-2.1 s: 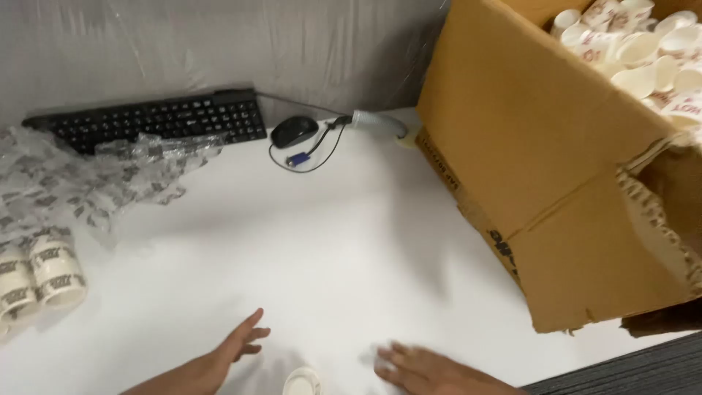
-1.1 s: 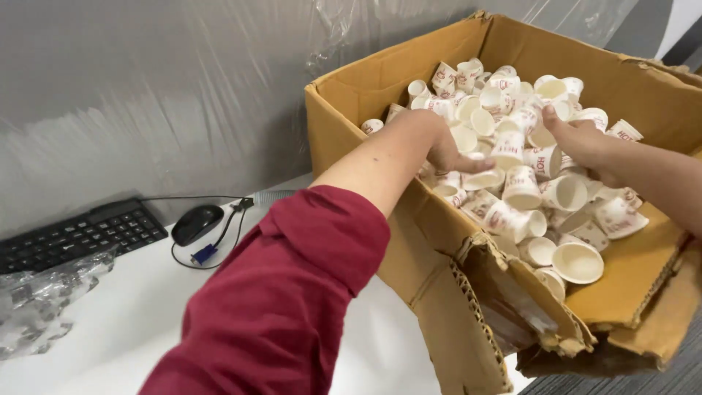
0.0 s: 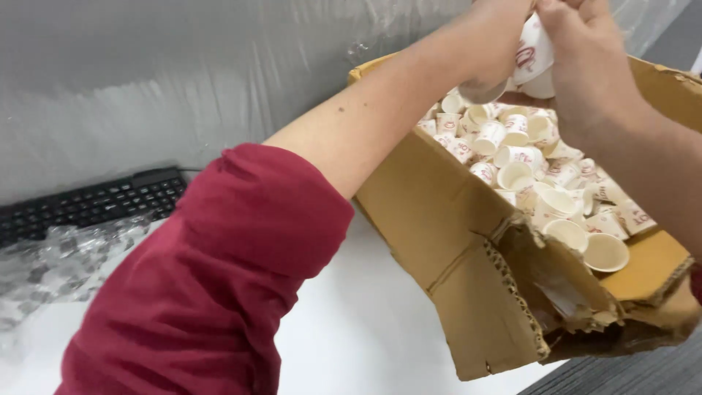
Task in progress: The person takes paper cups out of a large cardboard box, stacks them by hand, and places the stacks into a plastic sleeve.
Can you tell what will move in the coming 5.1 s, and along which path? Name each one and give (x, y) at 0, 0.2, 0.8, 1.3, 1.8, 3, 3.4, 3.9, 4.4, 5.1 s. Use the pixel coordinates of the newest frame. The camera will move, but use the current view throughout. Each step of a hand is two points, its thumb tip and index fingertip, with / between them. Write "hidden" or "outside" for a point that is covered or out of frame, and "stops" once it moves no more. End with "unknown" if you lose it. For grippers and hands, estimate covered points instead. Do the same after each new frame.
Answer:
bunch of white paper cups: (526, 60) (439, 74) (205, 276) (228, 309) (228, 309) (228, 309) (228, 309) (228, 309) (228, 309) hidden
bunch of white paper cups: hidden hidden hidden hidden hidden (495, 124) (509, 109) (555, 68) (270, 167) (105, 314)
left hand: (503, 93)/(531, 20) (395, 118)/(408, 57) (199, 310)/(191, 258) (201, 339)/(176, 279) outside (506, 174)/(457, 160) (495, 171)/(480, 91) (487, 129)/(527, 30) (234, 161)/(231, 89) (104, 334)/(82, 296)
right hand: outside (434, 49)/(420, 52) (158, 266)/(183, 242) (206, 281)/(218, 247) (253, 207)/(269, 160) (508, 105)/(509, 114) (514, 88)/(507, 93) (538, 31)/(511, 41) (208, 154)/(223, 130) (131, 342)/(116, 288)

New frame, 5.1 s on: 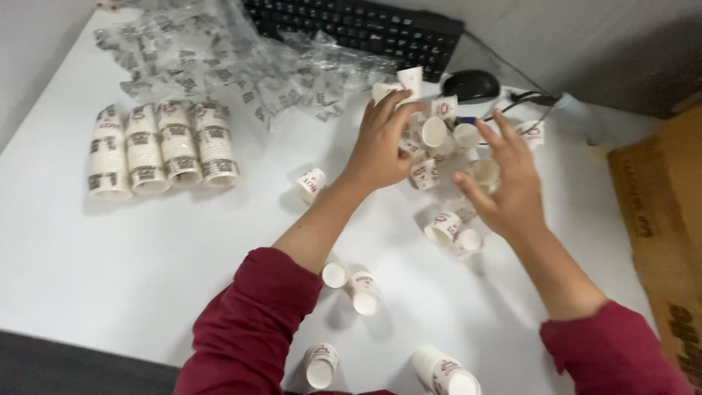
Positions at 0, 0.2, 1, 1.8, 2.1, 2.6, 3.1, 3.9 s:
bunch of white paper cups: (439, 137) (404, 111) (404, 111) (404, 111) (404, 111) (404, 111) (404, 111) hidden
left hand: (407, 150)/(423, 107) (344, 107)/(350, 65) (330, 354)/(340, 329) (325, 213)/(329, 159) (271, 144)/(248, 108) (349, 138)/(344, 116) outside outside
right hand: (452, 178)/(480, 123) (475, 211)/(508, 174) (458, 184)/(476, 135) (477, 197)/(490, 165) (421, 236)/(448, 168) (433, 235)/(470, 177) outside outside

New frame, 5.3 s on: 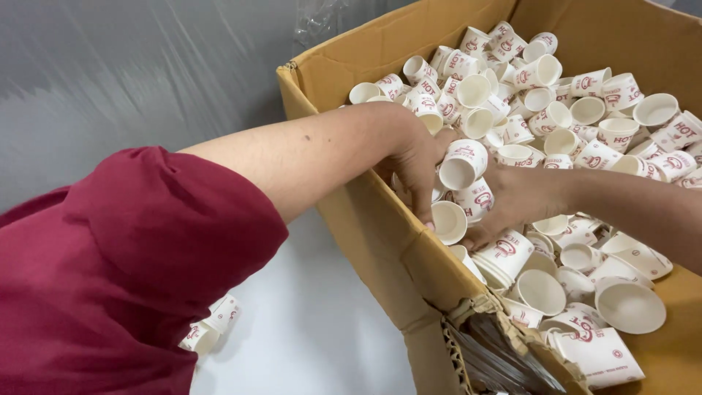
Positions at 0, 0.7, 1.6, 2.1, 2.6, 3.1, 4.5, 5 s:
bunch of white paper cups: (463, 187) (486, 129) (89, 281) (80, 336) (57, 357) hidden hidden hidden
bunch of white paper cups: hidden hidden hidden hidden hidden hidden (491, 146) (269, 232)
left hand: (423, 234)/(447, 142) (463, 172)/(481, 67) (130, 296)/(132, 205) (77, 353)/(55, 305) (11, 351)/(3, 311) (474, 152)/(447, 80) (464, 164)/(485, 136) unknown
right hand: (472, 245)/(454, 196) (491, 164)/(472, 95) (164, 275)/(149, 252) (167, 317)/(128, 280) (144, 187)/(138, 122) (514, 84)/(551, 64) (503, 78)/(479, 93) unknown

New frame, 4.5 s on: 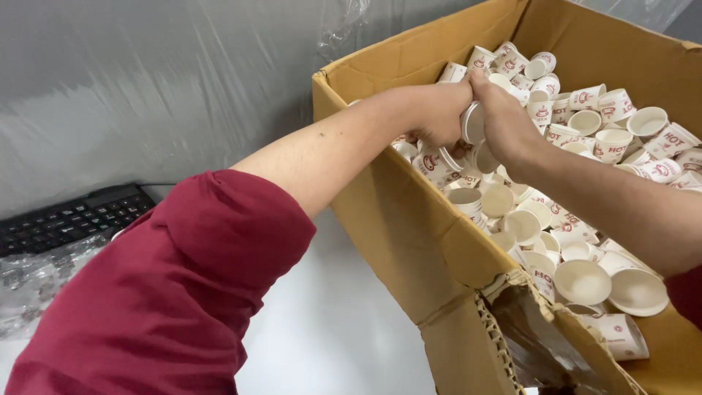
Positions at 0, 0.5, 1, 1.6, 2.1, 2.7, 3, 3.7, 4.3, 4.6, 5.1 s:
bunch of white paper cups: (472, 129) (274, 194) outside (35, 349) (32, 359) stops
white paper cup with red print: outside outside outside outside outside outside outside (130, 394) outside outside outside

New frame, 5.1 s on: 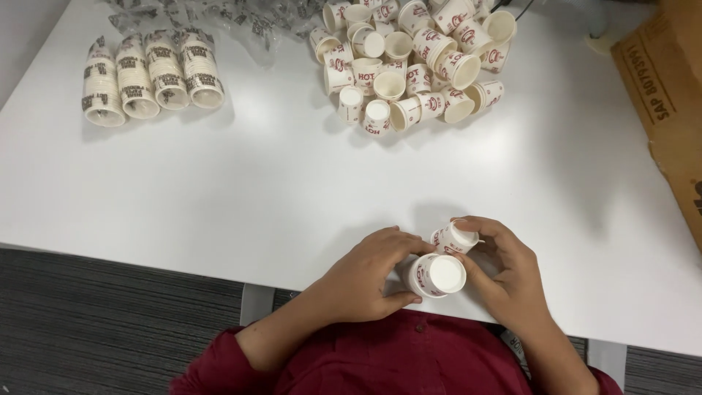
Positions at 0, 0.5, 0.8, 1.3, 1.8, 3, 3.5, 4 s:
stack of upside-down paper cups: (437, 275) (428, 281) (428, 281) (422, 283) (419, 285) (415, 280) stops
white paper cup with red print: (455, 237) (469, 234) (465, 264) (447, 278) (444, 278) (421, 277) stops
white paper cup with red print: (456, 105) (456, 105) (456, 105) (456, 105) (456, 105) (456, 105) (445, 144) (460, 138)
white paper cup with red print: (430, 105) (430, 105) (430, 105) (430, 105) (430, 105) (430, 105) (414, 138) (414, 143)
white paper cup with red print: (405, 113) (405, 113) (405, 113) (405, 113) (405, 113) (405, 113) (392, 136) (390, 143)
left hand: (419, 303)/(432, 250) (420, 327)/(426, 235) (431, 291)/(431, 238) (433, 301)/(439, 261) (430, 300)/(442, 271) (404, 183)/(399, 132) (401, 180)/(398, 140) (405, 189)/(410, 164)
right hand: (455, 256)/(459, 225) (472, 250)/(488, 217) (464, 289)/(495, 245) (458, 296)/(464, 263) (455, 300)/(457, 265) (435, 154)/(447, 125) (430, 157)/(443, 128) (444, 137)/(455, 122)

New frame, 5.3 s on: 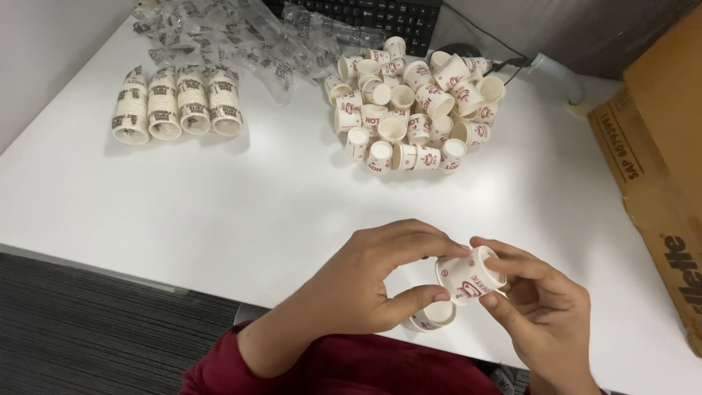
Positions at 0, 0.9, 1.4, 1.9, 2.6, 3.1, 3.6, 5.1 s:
white paper cup with red print: (469, 275) (472, 291) (460, 296) (458, 305) (441, 299) stops
white paper cup with red print: (428, 158) (428, 158) (428, 158) (428, 158) (428, 158) (428, 158) (428, 158) (465, 158)
left hand: (448, 300)/(463, 253) (457, 313)/(479, 262) (441, 307)/(464, 283) (444, 318)/(452, 299) (419, 320)/(440, 305) (433, 195)/(445, 148) (413, 167)/(436, 135) (435, 145)/(421, 129)
right hand: (483, 293)/(489, 260) (470, 318)/(506, 273) (484, 312)/(485, 285) (470, 328)/(474, 299) (475, 324)/(474, 278) (455, 184)/(460, 159) (433, 188)/(448, 171) (490, 163)/(482, 134)

